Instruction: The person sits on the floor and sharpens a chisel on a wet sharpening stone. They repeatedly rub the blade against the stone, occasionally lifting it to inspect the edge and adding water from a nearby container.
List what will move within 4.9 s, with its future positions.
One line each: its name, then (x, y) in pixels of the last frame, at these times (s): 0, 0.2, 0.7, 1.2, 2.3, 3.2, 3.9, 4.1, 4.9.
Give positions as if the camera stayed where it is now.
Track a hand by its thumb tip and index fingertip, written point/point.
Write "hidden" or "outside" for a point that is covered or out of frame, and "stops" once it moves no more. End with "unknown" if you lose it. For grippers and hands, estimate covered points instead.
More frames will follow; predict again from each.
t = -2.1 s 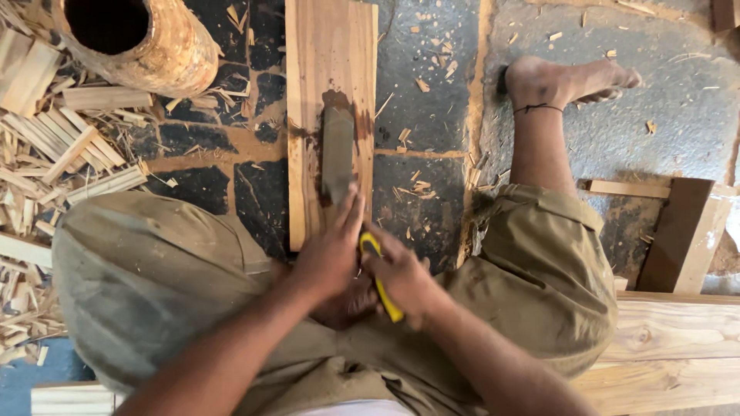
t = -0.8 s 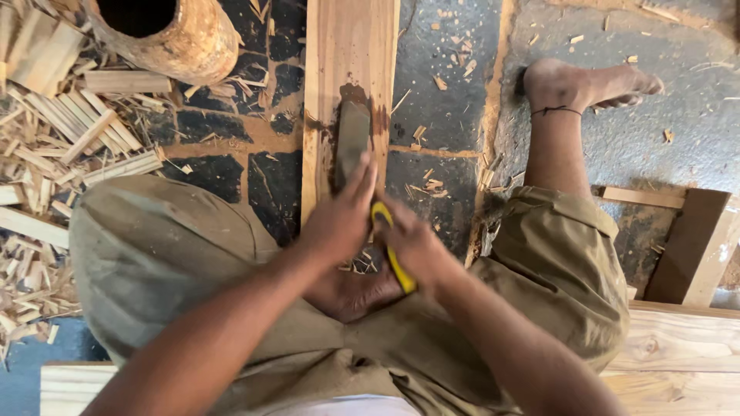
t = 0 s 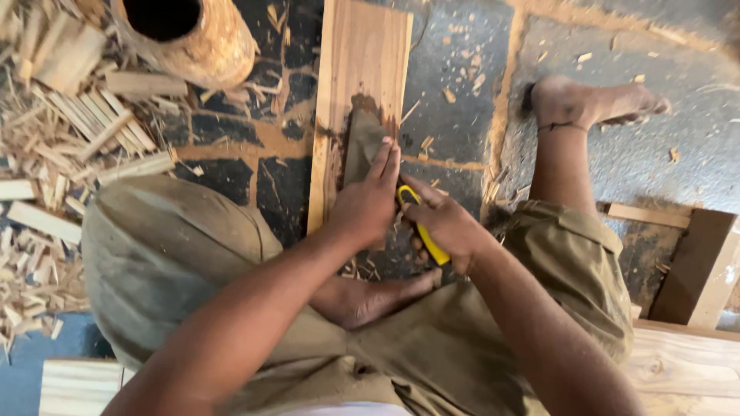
wide chisel with yellow and black handle: (404, 194) (402, 226) (408, 188) (414, 173) (420, 170) (414, 198) (421, 150) (424, 151) (391, 214)
left hand: (387, 203)/(391, 147) (379, 232)/(386, 175) (387, 198)/(389, 150) (398, 224)/(370, 163) (407, 225)/(369, 165) (400, 246)/(365, 190) (407, 198)/(372, 140) (408, 207)/(372, 147) (356, 168)/(352, 156)
right hand: (404, 212)/(398, 179) (402, 244)/(398, 211) (420, 205)/(413, 165) (440, 197)/(408, 173) (401, 185)/(382, 160) (402, 206)/(376, 184) (401, 164)/(384, 138) (402, 167)/(384, 142) (377, 203)/(376, 212)

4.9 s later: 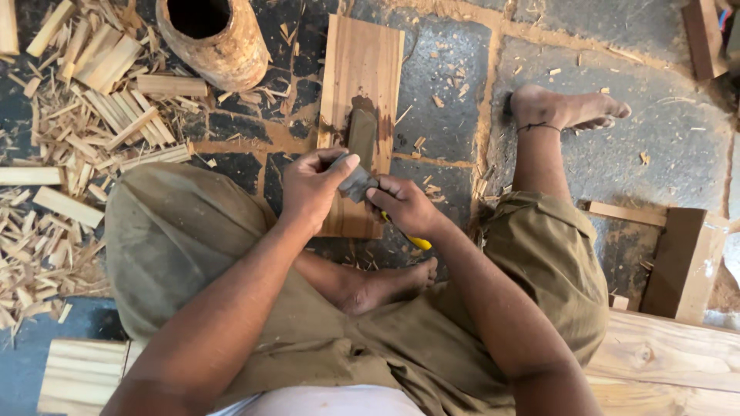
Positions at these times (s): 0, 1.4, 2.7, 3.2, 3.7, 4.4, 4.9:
wide chisel with yellow and black handle: (382, 203) (382, 185) (375, 188) (369, 169) (382, 182) (398, 178) (404, 150)
left hand: (350, 162)/(347, 154) (340, 142)/(342, 144) (359, 155)/(328, 117) (351, 155)/(336, 120) (346, 154)/(325, 116) (380, 219)/(362, 164) (394, 198)/(365, 141)
right hand: (369, 194)/(368, 203) (375, 176)/(371, 184) (372, 177)/(364, 179) (367, 176)/(361, 149) (378, 170)/(376, 172) (377, 185)/(368, 159) (384, 164)/(373, 139)

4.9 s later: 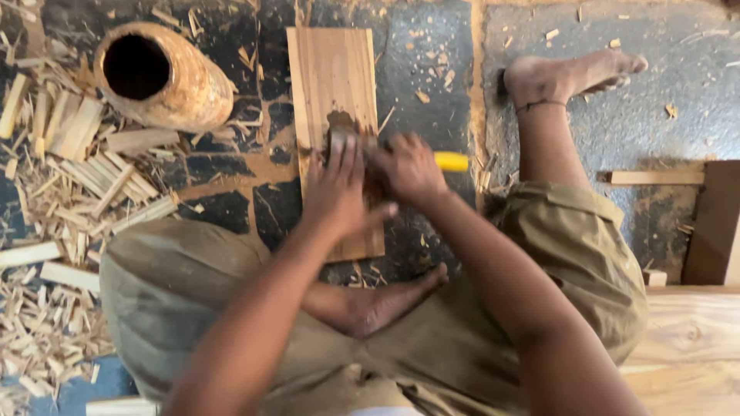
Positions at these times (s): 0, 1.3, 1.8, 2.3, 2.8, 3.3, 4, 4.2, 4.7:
wide chisel with yellow and black handle: (399, 154) (391, 183) (391, 195) (389, 194) (388, 198) (393, 203) (403, 140) (402, 190) (404, 192)
left hand: (393, 212)/(354, 149) (376, 251)/(344, 174) (377, 261)/(344, 184) (373, 263)/(343, 184) (372, 262)/(340, 186) (386, 271)/(349, 194) (390, 215)/(358, 137) (388, 266)/(359, 191) (387, 264)/(361, 188)
right hand: (379, 172)/(363, 145) (372, 198)/(354, 176) (372, 209)/(353, 184) (365, 210)/(352, 186) (365, 211)/(351, 186) (391, 204)/(358, 190) (389, 153)/(364, 133) (397, 197)/(366, 182) (395, 200)/(364, 179)

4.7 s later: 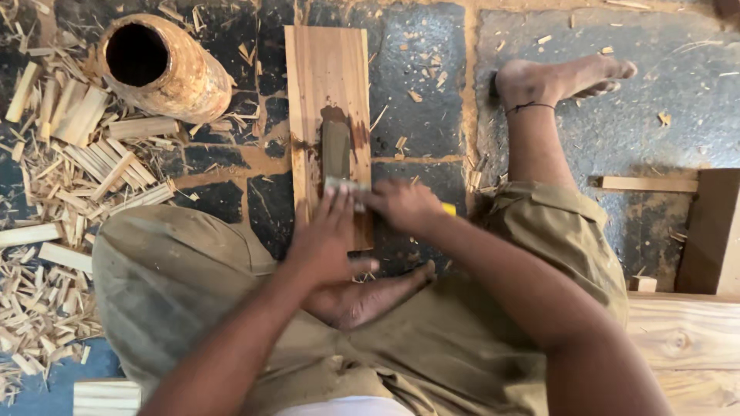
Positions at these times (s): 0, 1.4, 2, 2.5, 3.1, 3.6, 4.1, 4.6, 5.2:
wide chisel with yellow and black handle: (390, 200) (384, 165) (385, 208) (387, 212) (389, 188) (388, 187) (386, 194) (389, 195) (388, 169)
left hand: (373, 269)/(348, 197) (368, 230)/(341, 163) (370, 272)/(343, 204) (372, 274)/(343, 202) (370, 258)/(346, 189) (369, 255)/(345, 187) (368, 260)/(344, 194) (373, 261)/(346, 191) (377, 238)/(348, 171)
right hand: (383, 208)/(353, 189) (373, 177)/(352, 163) (381, 212)/(353, 199) (381, 212)/(354, 201) (381, 196)/(354, 182) (380, 196)/(355, 183) (380, 202)/(353, 183) (381, 206)/(357, 190) (378, 190)/(357, 168)

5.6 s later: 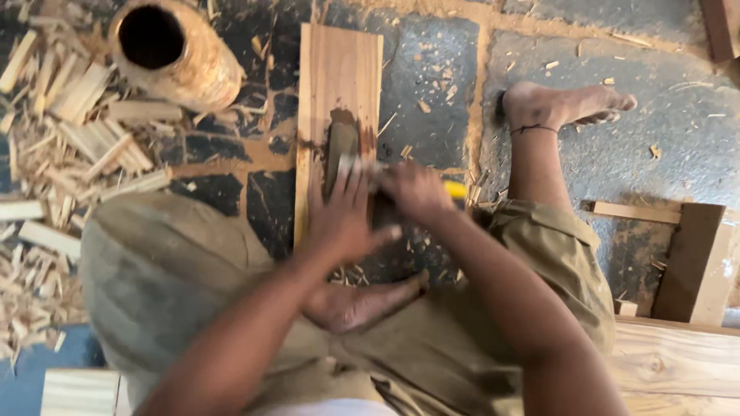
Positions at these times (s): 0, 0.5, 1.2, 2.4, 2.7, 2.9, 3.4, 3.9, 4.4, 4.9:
wide chisel with yellow and black handle: (402, 179) (408, 195) (212, 14) (402, 165) (415, 163) (451, 178) (409, 172) (408, 167) (409, 191) (413, 182)
left hand: (396, 234)/(360, 174) (185, 77)/(119, 58) (173, 77)/(159, 69) (172, 75)/(160, 64) (166, 93)/(154, 82) (167, 98)/(146, 85) (279, 133)/(278, 109) (383, 221)/(364, 163) (394, 240)/(366, 179) (402, 241)/(368, 174)
right hand: (392, 189)/(371, 171) (388, 190)/(390, 184) (234, 4)/(234, 8) (413, 184)/(406, 157) (429, 181)/(422, 152) (460, 206)/(465, 167) (402, 181)/(400, 142) (402, 175)/(377, 157) (396, 200)/(374, 180) (392, 194)/(378, 174)

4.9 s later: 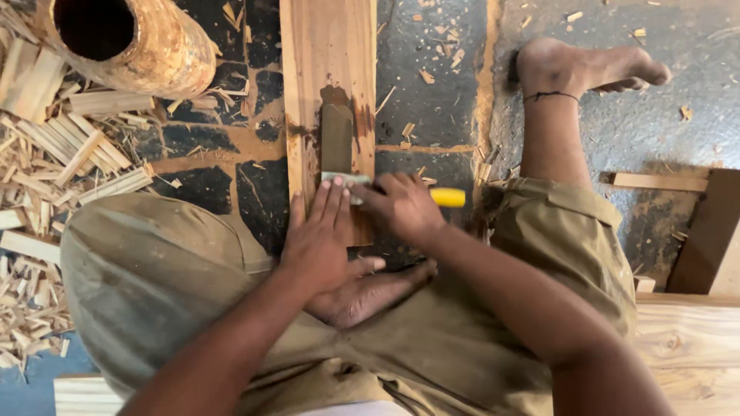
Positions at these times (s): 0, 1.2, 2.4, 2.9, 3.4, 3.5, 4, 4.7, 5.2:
wide chisel with yellow and black handle: (393, 193) (392, 156) (385, 170) (387, 169) (388, 170) (385, 204) (386, 204) (395, 153) (394, 142)
left hand: (382, 263)/(341, 187) (378, 220)/(342, 143) (365, 240)/(333, 161) (362, 235)/(334, 158) (359, 244)/(335, 166) (358, 269)/(333, 194) (356, 277)/(335, 199) (368, 232)/(345, 145) (366, 218)/(343, 133)
right hand: (370, 206)/(353, 186) (379, 167)/(356, 145) (369, 183)/(346, 167) (369, 191)/(351, 169) (374, 186)/(351, 168) (375, 210)/(348, 195) (374, 210)/(348, 198) (379, 170)/(356, 149) (376, 160)/(357, 138)

